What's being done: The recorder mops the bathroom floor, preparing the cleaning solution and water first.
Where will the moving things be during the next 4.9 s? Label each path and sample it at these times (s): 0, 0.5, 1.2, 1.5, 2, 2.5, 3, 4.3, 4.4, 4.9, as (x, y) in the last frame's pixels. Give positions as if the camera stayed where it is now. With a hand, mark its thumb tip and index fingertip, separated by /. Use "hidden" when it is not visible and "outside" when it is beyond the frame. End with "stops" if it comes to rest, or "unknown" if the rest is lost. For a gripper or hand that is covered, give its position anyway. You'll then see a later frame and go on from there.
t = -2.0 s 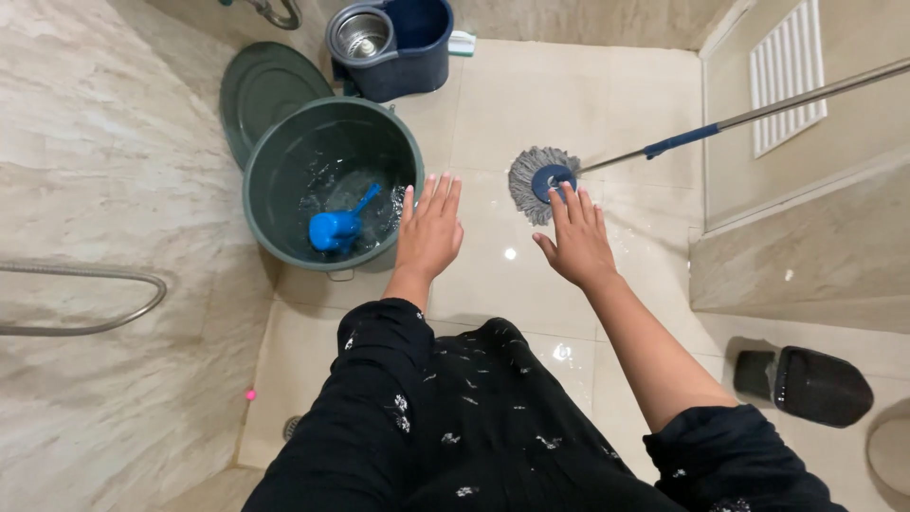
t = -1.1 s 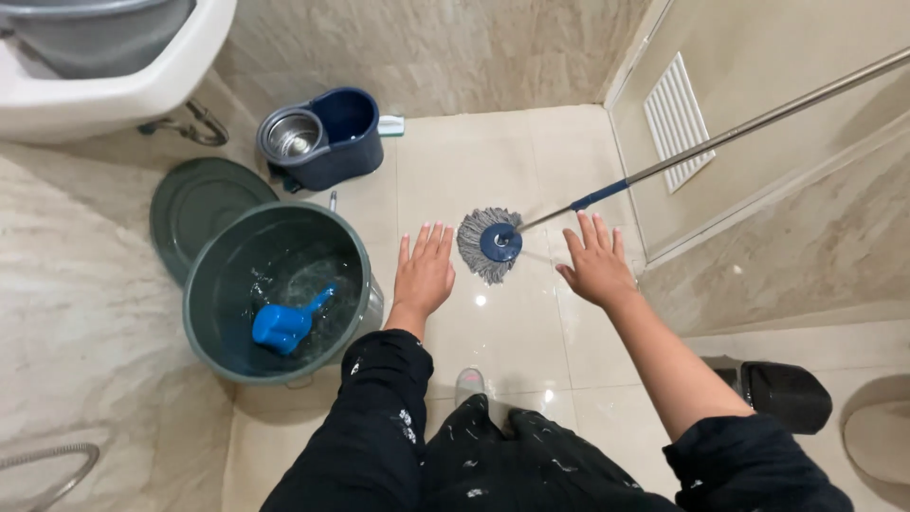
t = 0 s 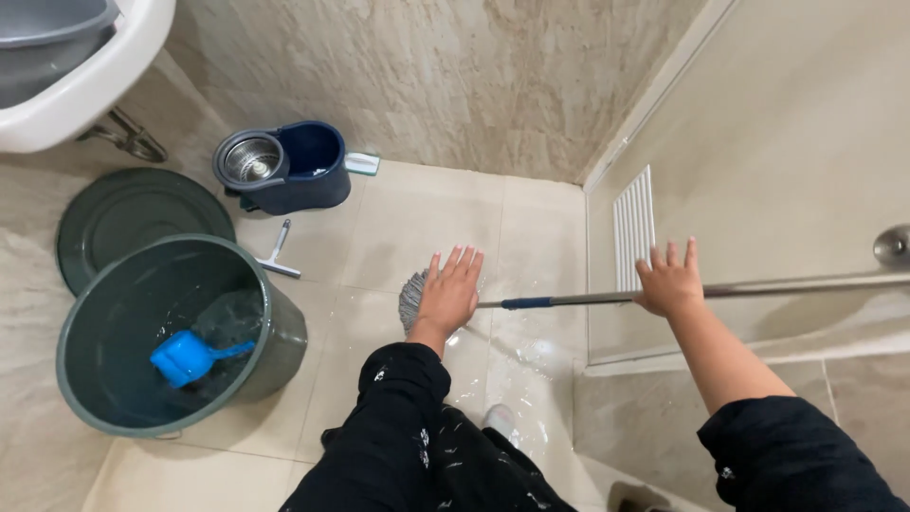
spin mop with steel handle and grey head: (528, 303) (525, 297) (506, 307) (500, 312) (436, 265) (425, 245) (421, 244) (554, 252) (546, 252) (483, 241)
left hand: (471, 292)/(478, 253) (491, 296)/(494, 258) (561, 284)/(578, 291) (566, 315)/(565, 319) (474, 289)/(462, 289) (464, 280)/(466, 275) (460, 278)/(460, 277) (573, 297)/(554, 285) (560, 298)/(544, 286) (488, 280)/(488, 286)
right hand: (636, 300)/(642, 261) (641, 303)/(657, 292) (607, 289)/(620, 281) (588, 323)/(605, 320) (483, 305)/(495, 310) (466, 288)/(463, 281) (456, 299)/(458, 275) (564, 336)/(577, 302) (553, 332)/(564, 296) (465, 323)/(479, 282)

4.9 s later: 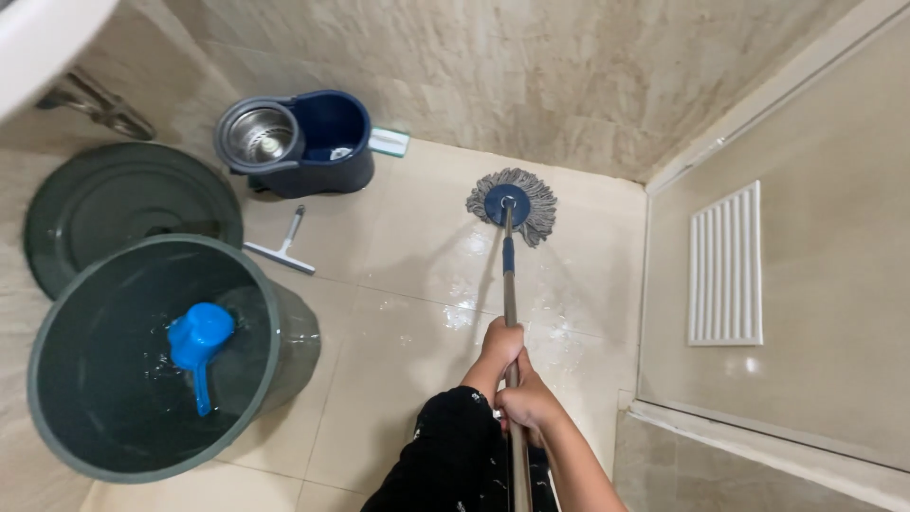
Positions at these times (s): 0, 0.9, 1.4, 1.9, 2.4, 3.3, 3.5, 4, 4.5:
spin mop with steel handle and grey head: (509, 255) (445, 282) (606, 317) (592, 338) (475, 346) (461, 341) (468, 341) (449, 349) (443, 350)
left hand: (520, 323)/(518, 326) (482, 336)/(476, 330) (638, 390)/(603, 368) (617, 411)/(610, 400) (507, 408)/(501, 399) (506, 401)/(472, 377) (495, 408)/(472, 376) (389, 409)/(375, 400) (388, 416)/(380, 409)
right hand: (498, 405)/(516, 339) (489, 427)/(494, 365) (661, 502)/(661, 434) outside/(628, 444) outside/(502, 447) (476, 504)/(483, 442) stops

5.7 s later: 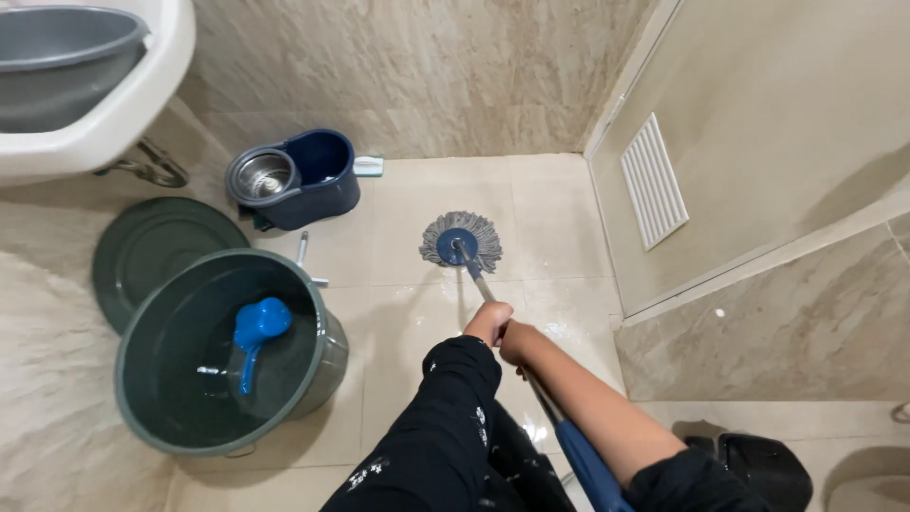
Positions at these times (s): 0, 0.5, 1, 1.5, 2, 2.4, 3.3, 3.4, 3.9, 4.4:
spin mop with steel handle and grey head: (473, 270) (498, 277) (549, 302) (581, 324) (436, 335) (387, 339) (580, 386) (599, 398) (614, 407) (483, 399)
left hand: (508, 313)/(511, 319) (553, 334)/(522, 323) (609, 367)/(571, 351) (641, 399)/(601, 374) (507, 396)/(471, 377) (455, 395)/(423, 379) (676, 454)/(620, 430) (695, 474)/(639, 446) (701, 494)/(643, 454) (569, 466)/(521, 439)
right hand: (504, 349)/(497, 344) (581, 383)/(574, 351) (639, 431)/(634, 389) (676, 474)/(663, 419) (557, 468)/(520, 412) (477, 440)/(467, 408) outside/(712, 485) outside/(732, 506) outside outside/(589, 487)

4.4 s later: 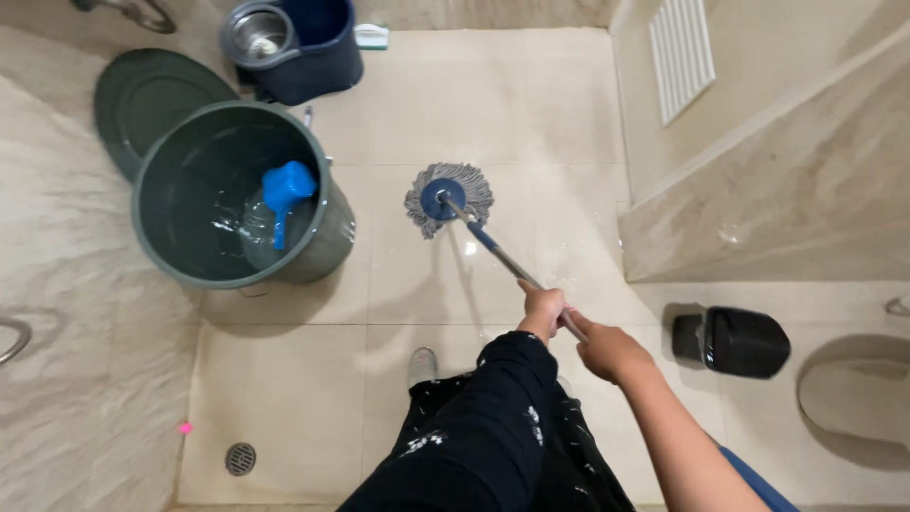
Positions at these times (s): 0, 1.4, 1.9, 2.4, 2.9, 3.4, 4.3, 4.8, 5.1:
spin mop with steel handle and grey head: (482, 236) (582, 295) (563, 298) (427, 277) (423, 276) (550, 248) (632, 249) (605, 183) (602, 142)
left hand: (557, 300)/(516, 282) (672, 363)/(619, 340) (655, 356)/(599, 336) (507, 324)/(468, 310) (506, 320)/(466, 308) (634, 314)/(582, 292) (679, 331)/(639, 314) (636, 269)/(633, 273) (637, 225)/(633, 232)
right hand: (587, 346)/(573, 308) (719, 418)/(704, 376) (700, 419)/(678, 375) (536, 373)/(520, 338) (532, 361)/(523, 330) (671, 364)/(665, 331) (711, 388)/(713, 360) (658, 287)/(663, 271) (645, 237)/(646, 226)

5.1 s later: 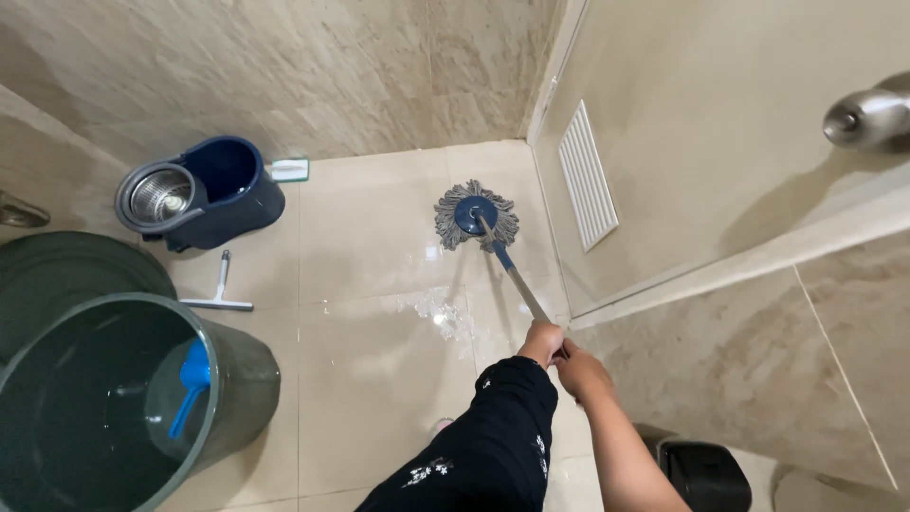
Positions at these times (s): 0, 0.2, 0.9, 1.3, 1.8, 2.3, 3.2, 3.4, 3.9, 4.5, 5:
spin mop with steel handle and grey head: (502, 255) (500, 243) (505, 264) (501, 280) (498, 264) (478, 201) (492, 237) (504, 274) (528, 333) (499, 276) (452, 197)
left hand: (559, 329)/(558, 334) (555, 310)/(558, 322) (563, 342)/(569, 343) (561, 340)/(566, 351) (551, 337)/(557, 338) (517, 269)/(513, 262) (535, 325)/(537, 327) (558, 364)/(563, 367) (623, 402)/(622, 407) (586, 327)/(586, 336) (523, 239)/(493, 238)
right hand: (558, 359)/(559, 341) (551, 336)/(557, 316) (574, 365)/(571, 345) (572, 384)/(572, 359) (556, 360)/(552, 343) (527, 283)/(521, 272) (539, 354)/(541, 330) (568, 402)/(572, 368) (648, 480)/(633, 429) (595, 368)/(580, 341) (536, 264)/(521, 249)

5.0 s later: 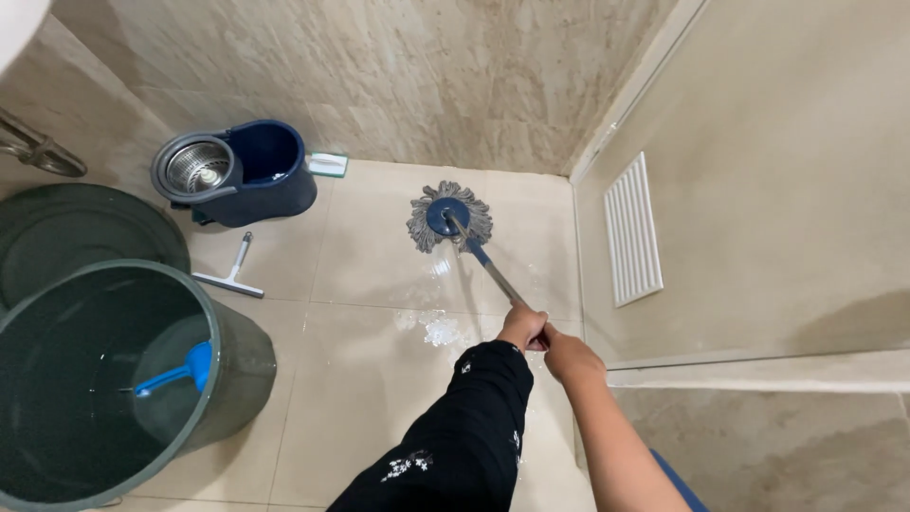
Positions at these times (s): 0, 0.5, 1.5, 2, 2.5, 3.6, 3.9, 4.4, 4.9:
spin mop with steel handle and grey head: (478, 252) (471, 261) (459, 395) (413, 314) (375, 244) (429, 395) (432, 408) (377, 370) (321, 280)
left hand: (542, 314)/(508, 302) (545, 332)/(503, 317) (558, 443)/(514, 431) (501, 367)/(455, 356) (453, 293)/(416, 288) (550, 441)/(553, 456) (548, 446)/(513, 440) (488, 402)/(437, 397) (417, 308)/(377, 311)
right hand: (555, 351)/(541, 328) (560, 375)/(542, 343) outside/(561, 487) (523, 419)/(501, 387) (461, 325)/(447, 307) outside/(548, 484) outside/(547, 499) (516, 468)/(482, 429) (430, 344)/(407, 326)

